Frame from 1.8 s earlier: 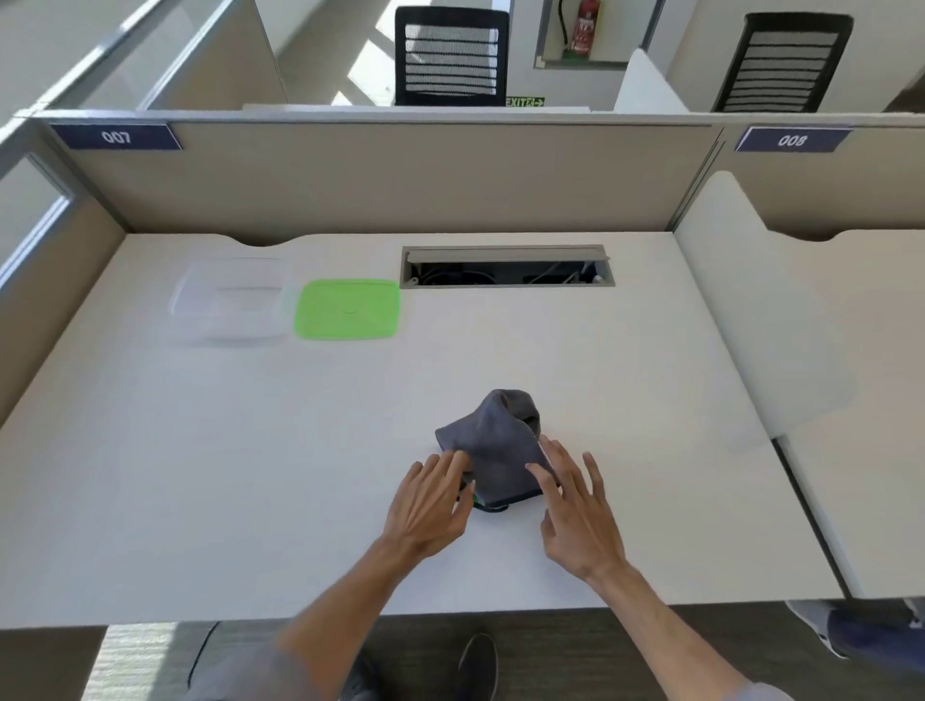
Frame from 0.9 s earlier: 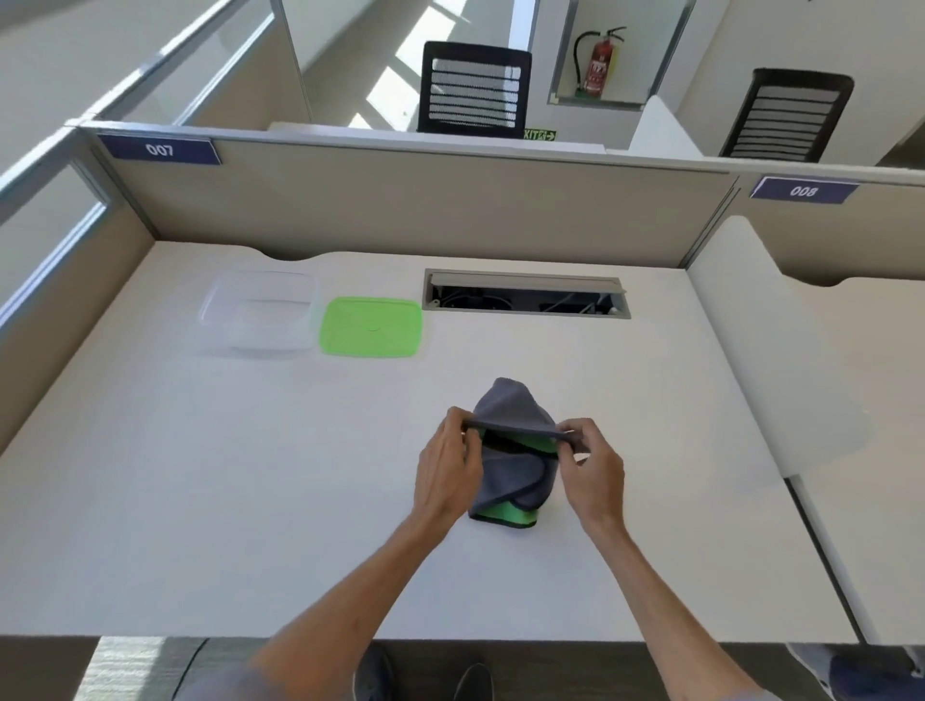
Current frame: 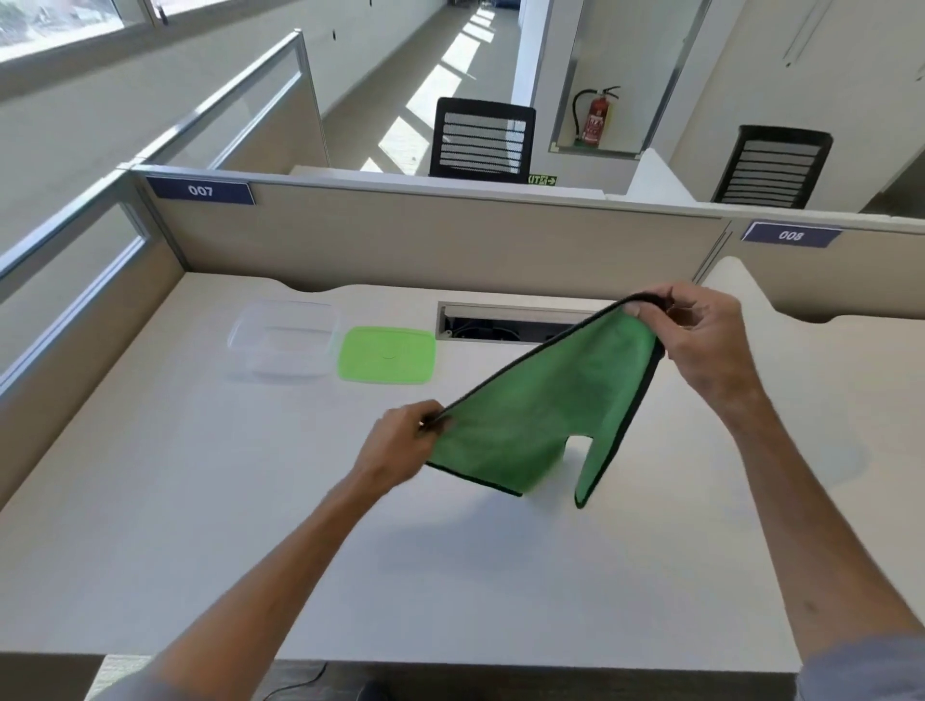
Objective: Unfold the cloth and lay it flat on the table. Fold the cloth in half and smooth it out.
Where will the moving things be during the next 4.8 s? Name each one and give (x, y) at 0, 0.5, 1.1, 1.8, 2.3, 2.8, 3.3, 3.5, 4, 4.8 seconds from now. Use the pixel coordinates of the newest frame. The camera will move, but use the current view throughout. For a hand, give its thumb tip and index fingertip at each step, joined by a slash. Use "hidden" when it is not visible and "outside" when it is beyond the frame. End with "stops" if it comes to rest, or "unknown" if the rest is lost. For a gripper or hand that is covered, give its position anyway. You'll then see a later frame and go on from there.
green and gray cloth: (552, 405) (540, 407) (532, 357) (513, 492) (513, 514) (511, 474) (507, 450) (506, 448) (501, 450) (502, 456)
left hand: (446, 419)/(437, 432) (393, 338)/(397, 340) (426, 279)/(424, 280) (414, 565)/(421, 568) (398, 598)/(410, 598) (403, 505)/(402, 506) (414, 409)/(409, 414) (417, 406)/(411, 412) (413, 418)/(410, 409) (464, 504)/(467, 464)
right hand: (631, 305)/(627, 303) (702, 315)/(705, 308) (682, 297)/(683, 293) (633, 576)/(630, 568) (646, 626)/(623, 602) (631, 509)/(622, 502) (601, 434)/(597, 431) (597, 432)/(594, 430) (597, 445)/(604, 440) (594, 498)/(605, 503)

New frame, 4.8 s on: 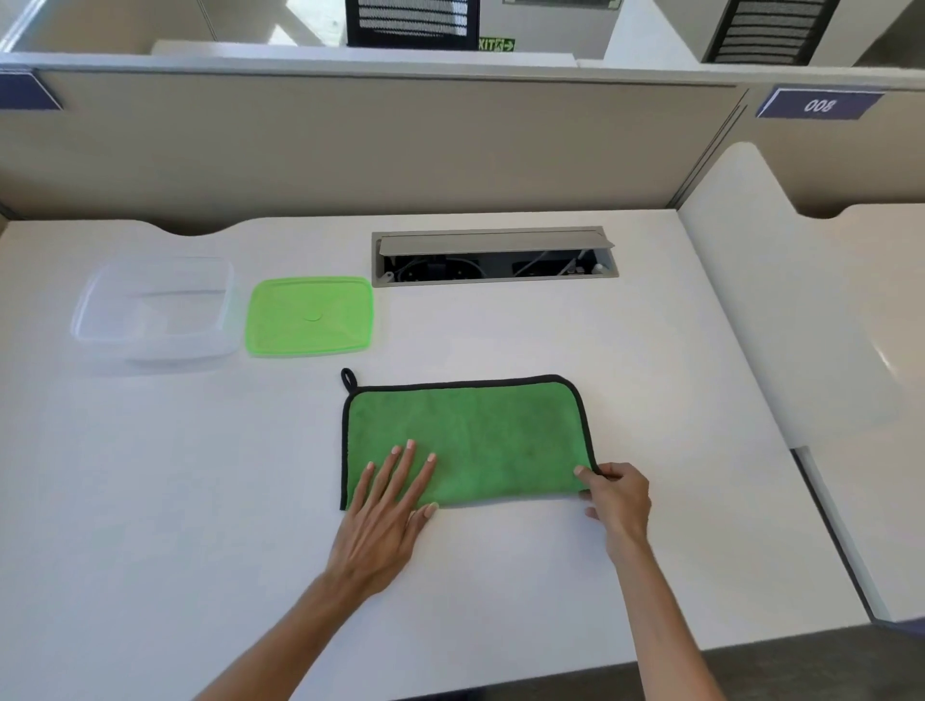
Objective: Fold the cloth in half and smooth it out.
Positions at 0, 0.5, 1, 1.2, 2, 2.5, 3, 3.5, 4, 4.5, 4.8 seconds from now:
green and gray cloth: (467, 441) (464, 439) (447, 448) (431, 438) (404, 436) (400, 438) (400, 439) (403, 444) (416, 441) (419, 448) (409, 458)
left hand: (426, 504)/(425, 454) (494, 460)/(499, 428) (526, 383)/(556, 385) (481, 373)/(505, 362) (304, 398)/(364, 381) (292, 424)/(348, 396) (387, 442)/(389, 394) (383, 454)/(380, 404) (373, 411)/(363, 386) (386, 421)/(371, 414) (371, 441)/(359, 430)
right hand: (579, 472)/(592, 475) (563, 458)/(568, 449) (530, 461)/(531, 435) (501, 464)/(498, 436) (376, 489)/(357, 459) (366, 513)/(355, 485) (423, 473)/(447, 428) (447, 476)/(477, 460) (472, 431)/(492, 410) (449, 452)/(462, 449) (449, 444)/(469, 434)

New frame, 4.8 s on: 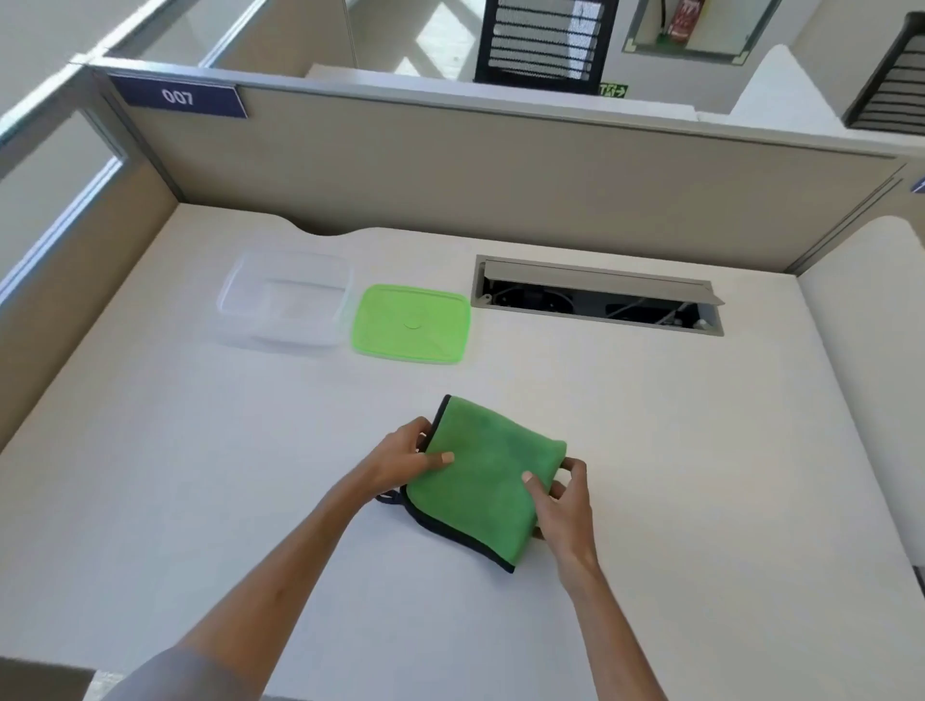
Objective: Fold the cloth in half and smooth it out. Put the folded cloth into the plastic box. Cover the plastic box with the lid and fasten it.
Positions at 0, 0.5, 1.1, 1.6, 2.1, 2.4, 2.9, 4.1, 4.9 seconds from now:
green and gray cloth: (484, 480) (407, 452) (256, 256) (269, 259) (269, 267) (271, 282) (255, 276) (267, 296) (264, 297)
left hand: (451, 456)/(439, 442) (365, 426)/(368, 418) (219, 255)/(226, 246) (241, 261)/(240, 251) (242, 278)/(238, 269) (241, 295)/(236, 274) (247, 246)/(249, 209) (245, 280)/(256, 288) (392, 364)/(405, 346)
right hand: (527, 474)/(547, 469) (463, 430)/(480, 416) (335, 263)/(344, 242) (332, 262)/(345, 245) (326, 277)/(335, 266) (335, 292)/(342, 282) (318, 267)/(331, 230) (326, 294)/(317, 295) (466, 347)/(477, 343)

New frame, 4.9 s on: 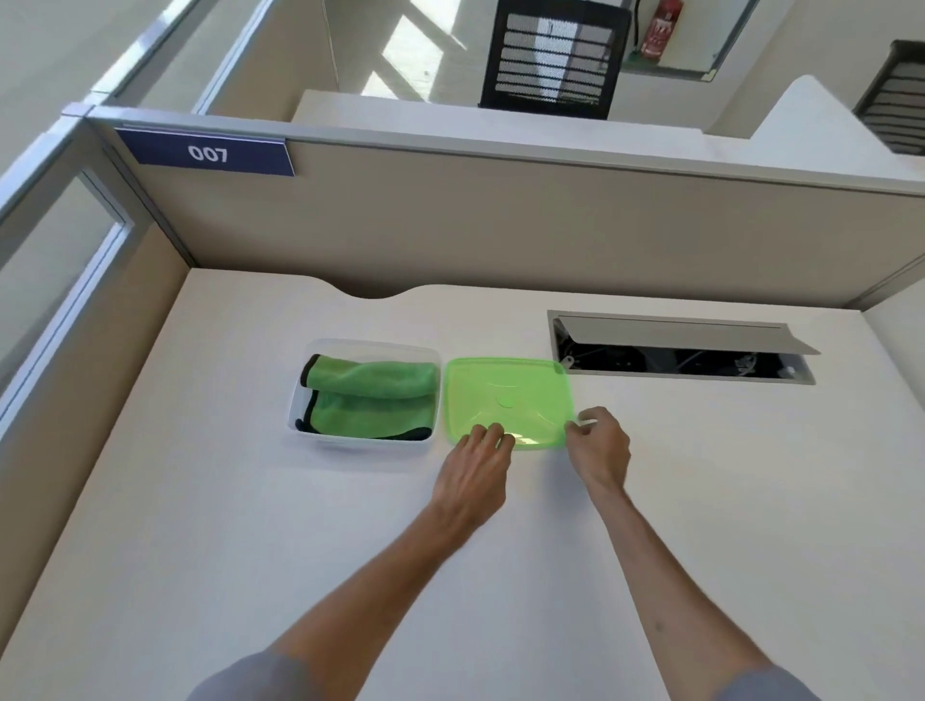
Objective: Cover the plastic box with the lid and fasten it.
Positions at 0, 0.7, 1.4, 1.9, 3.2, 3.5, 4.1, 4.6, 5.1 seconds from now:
green plastic lid: (509, 402) (557, 380) (440, 386) (368, 372) (369, 391) (368, 391) (371, 393) stops
left hand: (496, 458)/(506, 433) (464, 387)/(468, 374) (371, 358)/(383, 348) (297, 352)/(289, 336) (293, 384)/(296, 385) (302, 398)/(302, 388) (310, 404)/(301, 387) (299, 336)/(295, 352) (323, 338)/(320, 353)
right hand: (573, 428)/(580, 420) (631, 419)/(634, 410) (541, 373)/(540, 354) (455, 369)/(450, 364) (441, 392)/(445, 405) (432, 411)/(444, 419) (441, 430)/(445, 439) (450, 360)/(449, 375) (444, 355)/(446, 367)

